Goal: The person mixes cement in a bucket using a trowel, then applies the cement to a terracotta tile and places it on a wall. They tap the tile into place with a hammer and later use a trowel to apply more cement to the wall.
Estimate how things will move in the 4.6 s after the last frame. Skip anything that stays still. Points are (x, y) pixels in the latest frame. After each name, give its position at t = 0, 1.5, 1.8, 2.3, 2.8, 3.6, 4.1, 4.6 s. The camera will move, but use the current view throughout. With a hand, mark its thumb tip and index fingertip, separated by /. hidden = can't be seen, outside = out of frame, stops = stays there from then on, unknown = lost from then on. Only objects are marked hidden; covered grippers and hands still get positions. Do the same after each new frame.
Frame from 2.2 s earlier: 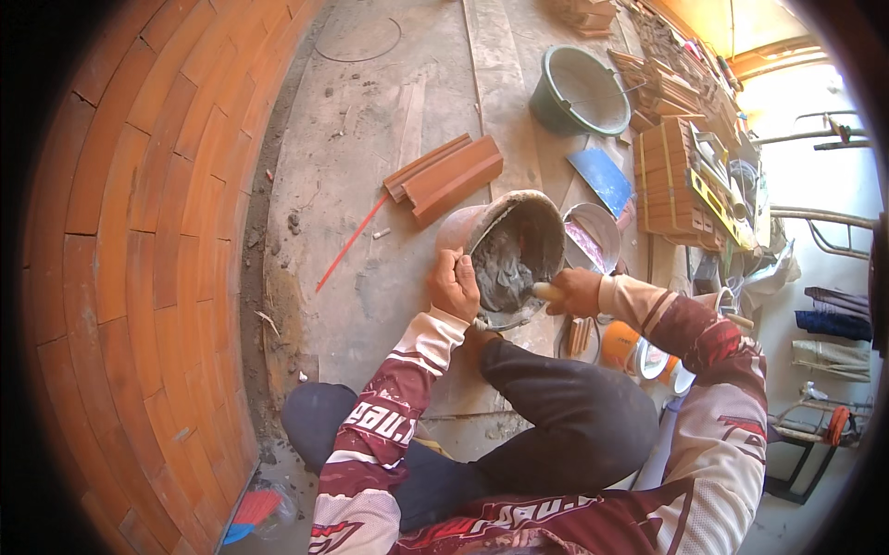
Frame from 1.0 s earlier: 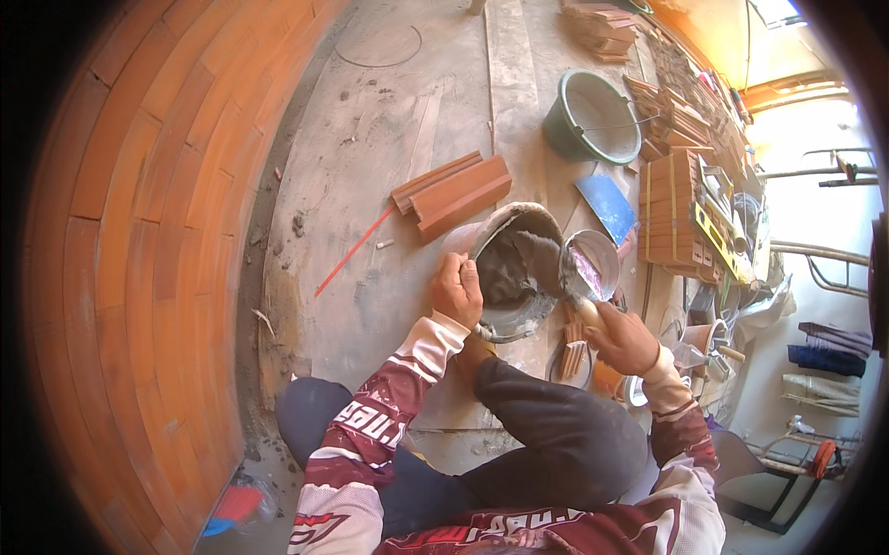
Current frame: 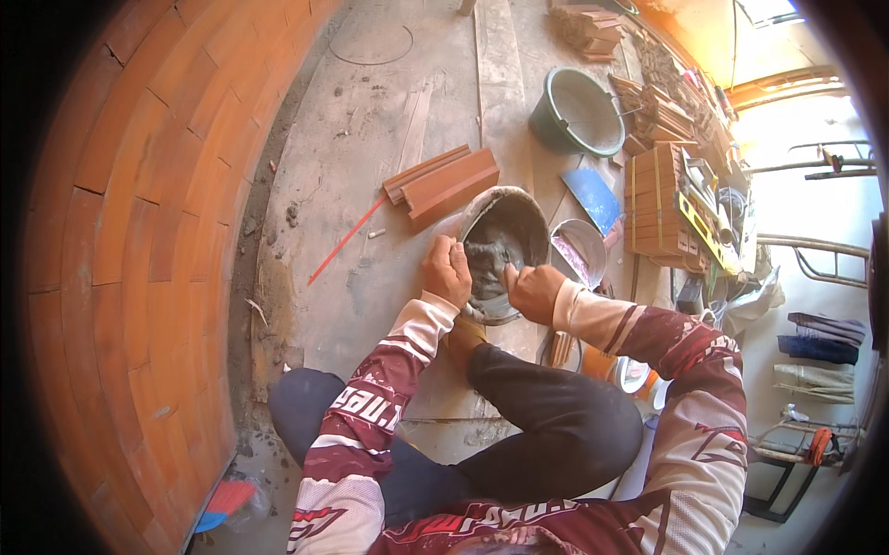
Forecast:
wooden-handled trowel: (506, 266) (498, 264) (537, 255) (516, 255) (495, 281) (481, 290) (533, 282) (537, 285)
left hand: (459, 244)/(456, 248) (455, 243)/(451, 252) (448, 238)/(447, 244) (463, 248)/(459, 256) (451, 254)/(450, 261) (429, 254)/(428, 262) (450, 249)/(448, 254) (462, 246)/(459, 252)
right hand: (521, 284)/(524, 274) (515, 285)/(515, 279) (567, 271)/(558, 262) (533, 276)/(528, 267) (512, 310)/(513, 294) (498, 316)/(484, 311) (558, 297)/(537, 301) (567, 299)/(541, 309)

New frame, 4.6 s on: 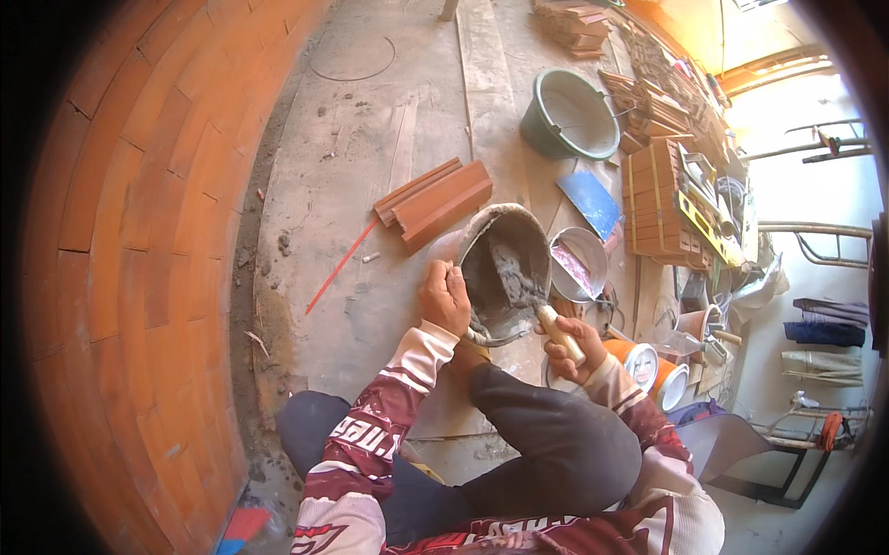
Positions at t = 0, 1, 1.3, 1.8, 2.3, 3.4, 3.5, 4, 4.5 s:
cement-caked mixing bucket: (496, 273) (489, 278) (491, 275) (483, 270) (472, 270) (523, 253) stops
wooden-handled trowel: (535, 302) (491, 315) (498, 299) (557, 292) (547, 286) (547, 286) (547, 286) (547, 286) hidden
long terracotta tile: (443, 198) (443, 198) (443, 198) (443, 198) (443, 198) (436, 199) (438, 199) (420, 201) (365, 257)
left hand: (455, 269)/(453, 275) (445, 279)/(444, 283) (442, 273)/(440, 277) (429, 270)/(430, 277) (395, 270)/(399, 282) (410, 239)/(388, 234) (410, 244)/(388, 235) (406, 233)/(390, 239) (338, 360)/(316, 356)
right hand: (566, 315)/(540, 327) (522, 342)/(520, 340) (528, 317)/(502, 320) (578, 317)/(573, 324) (564, 278)/(554, 293) (604, 274)/(591, 273) (599, 270)/(590, 268) (573, 269)/(577, 254) (439, 170)/(398, 199)

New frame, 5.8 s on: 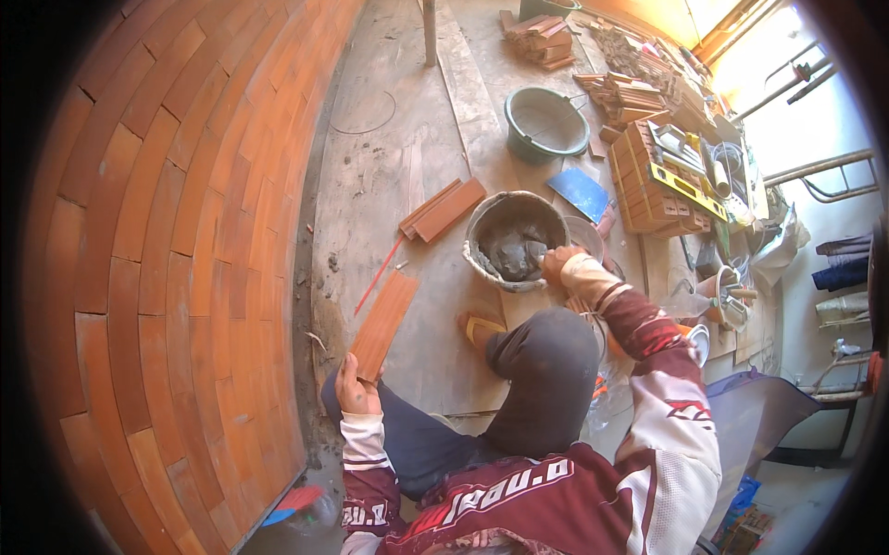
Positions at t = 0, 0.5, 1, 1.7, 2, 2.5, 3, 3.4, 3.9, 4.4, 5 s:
wooden-handled trowel: (536, 258) (534, 250) (538, 262) (569, 263) (567, 232) (566, 215) (579, 208) (556, 207) (551, 237) (595, 211) (554, 251)
long terracotta tile: (383, 326) (400, 333) (404, 333) (451, 265) (484, 221) (508, 205) (501, 201) (528, 197) (522, 216) (480, 209) (458, 229)
left hand: (346, 353)/(357, 347) (368, 358)/(377, 353) (377, 363)/(387, 357) (425, 280)/(433, 278) (475, 245)/(478, 239) (504, 228)/(504, 223) (485, 214)/(490, 210) (518, 211)/(527, 208) (495, 222)/(507, 221) (447, 248)/(453, 227) (436, 262)/(441, 245)
right hand: (551, 270)/(555, 267) (554, 259)/(560, 258) (561, 268)/(559, 263) (596, 292)/(593, 289) (580, 272)/(583, 257) (577, 274)/(582, 237) (583, 263)/(596, 235) (540, 243)/(564, 225) (546, 266)/(561, 251) (591, 263)/(603, 238) (584, 275)/(573, 281)

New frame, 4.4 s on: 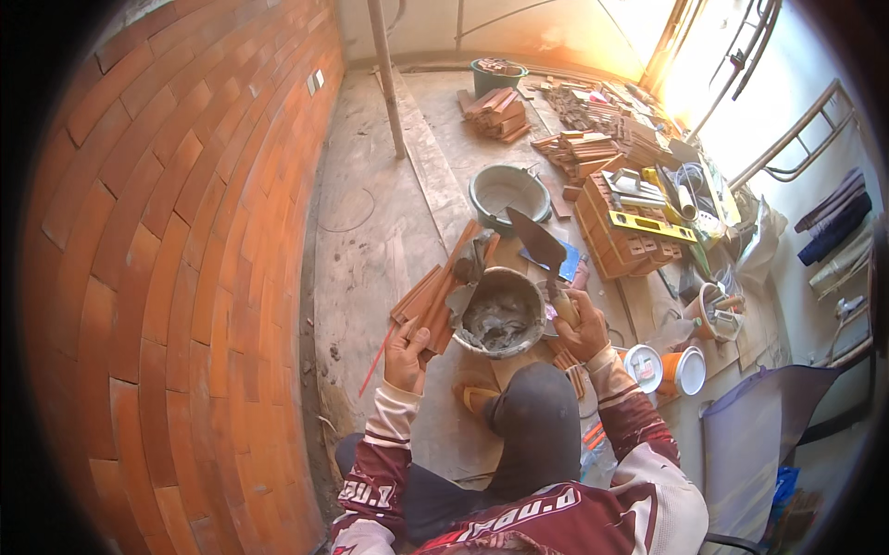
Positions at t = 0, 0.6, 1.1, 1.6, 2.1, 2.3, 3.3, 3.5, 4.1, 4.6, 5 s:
wooden-handled trowel: (551, 273) (523, 316) (519, 298) (504, 328) (514, 327) (526, 315) (517, 306) (521, 285) (502, 311) (525, 315) (531, 317)
long terracotta tile: (453, 291) (436, 312) (414, 357) (402, 376) (413, 362) (425, 344) (453, 252) (438, 257) (436, 289) (430, 298) (469, 292)
left hand: (425, 329)/(429, 310) (418, 343)/(422, 327) (395, 385)/(401, 377) (386, 406)/(391, 399) (395, 383)/(403, 377) (409, 362)/(416, 355) (442, 265)/(449, 256) (431, 286)/(432, 275) (426, 309)/(428, 297) (409, 306)/(420, 301) (447, 300)/(452, 295)
right hand: (556, 320)/(563, 296) (553, 332)/(546, 339) (528, 312)/(534, 312) (512, 329)/(523, 329) (532, 333)/(531, 340) (547, 328)/(543, 333) (521, 333)/(532, 314) (533, 322)/(537, 300) (535, 341)/(520, 319) (553, 346)/(542, 324) (537, 345)/(545, 323)

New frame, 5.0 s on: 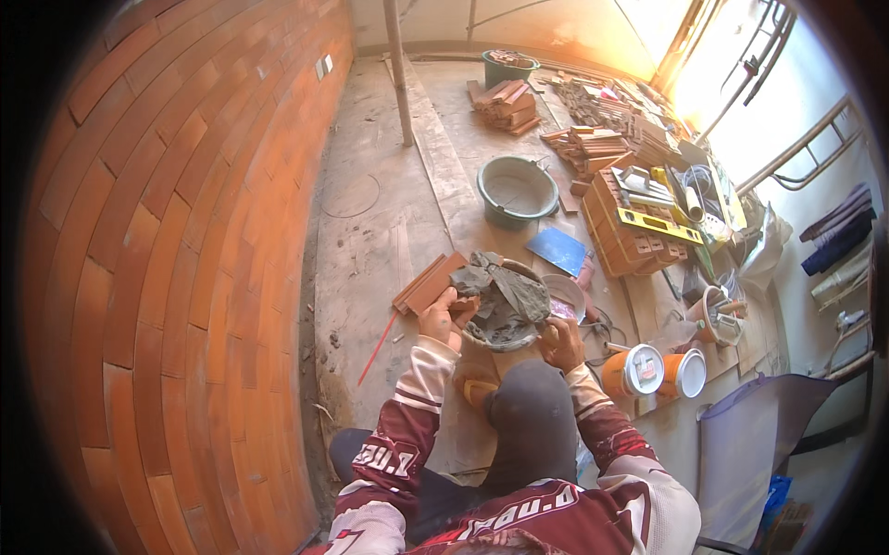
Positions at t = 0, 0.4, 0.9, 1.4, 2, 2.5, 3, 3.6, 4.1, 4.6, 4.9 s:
wooden-handled trowel: (535, 311) (532, 309) (532, 303) (549, 302) (524, 316) (531, 323) (519, 315) (528, 291) (524, 297) (515, 314) (514, 323)
long terracotta tile: (474, 283) (494, 284) (488, 294) (464, 293) (461, 311) (453, 313) (464, 307) (455, 307) (454, 315) (449, 304) (440, 300)
left hand: (451, 291)/(456, 285) (472, 290)/(485, 291) (465, 307)/(476, 299) (447, 319)/(452, 311) (436, 343)/(443, 329) (425, 344)/(434, 332) (436, 332)/(446, 317) (436, 340)/(439, 322) (436, 341)/(441, 329) (436, 321)/(443, 318) (428, 310)/(435, 308)
right hand: (540, 340)/(549, 318) (529, 332)/(547, 317) (527, 340)/(541, 317) (557, 344)/(562, 321) (551, 326)/(551, 340) (562, 331)/(559, 348) (551, 328)/(541, 340) (536, 315)/(542, 304) (531, 323)/(537, 313) (530, 340)/(532, 323) (538, 348)/(536, 332)

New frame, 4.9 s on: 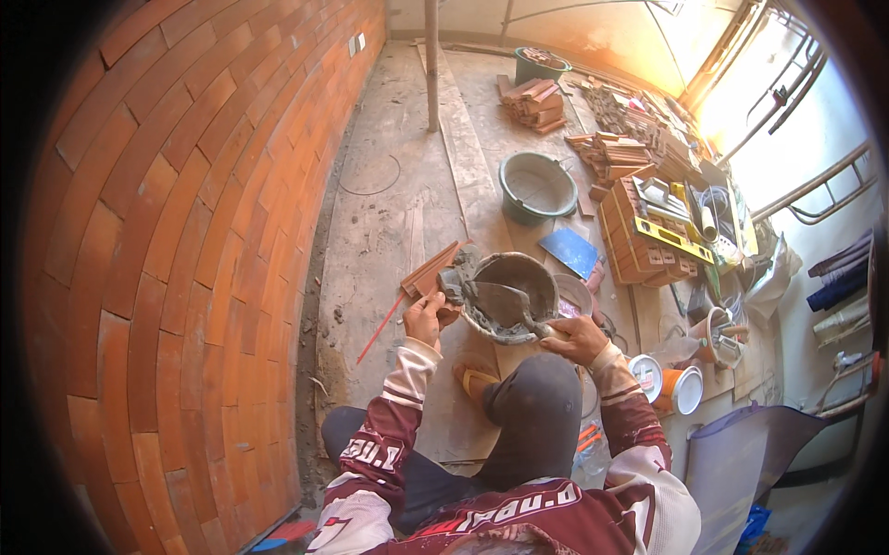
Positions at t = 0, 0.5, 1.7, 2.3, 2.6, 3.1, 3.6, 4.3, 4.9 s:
wooden-handled trowel: (524, 316) (521, 291) (511, 301) (530, 294) (523, 298) (515, 302) (512, 307) (513, 294) (522, 283)
long terracotta tile: (453, 284) (463, 276) (447, 306) (451, 306) (449, 301) (450, 305) (448, 299) (445, 295) (463, 293)
left hand: (440, 294)/(447, 293) (444, 284)/(450, 275) (435, 318)/(439, 317) (428, 326)/(435, 314) (432, 328)/(436, 315) (433, 323)/(438, 319) (430, 314)/(436, 312) (422, 318)/(430, 314) (435, 320)/(443, 306)
right hand: (546, 344)/(545, 329) (530, 328)/(532, 300) (542, 311)/(527, 303) (546, 326)/(546, 305) (535, 328)/(538, 305) (533, 339)/(532, 317) (534, 339)/(531, 320) (536, 312)/(533, 321) (529, 323)/(534, 301)

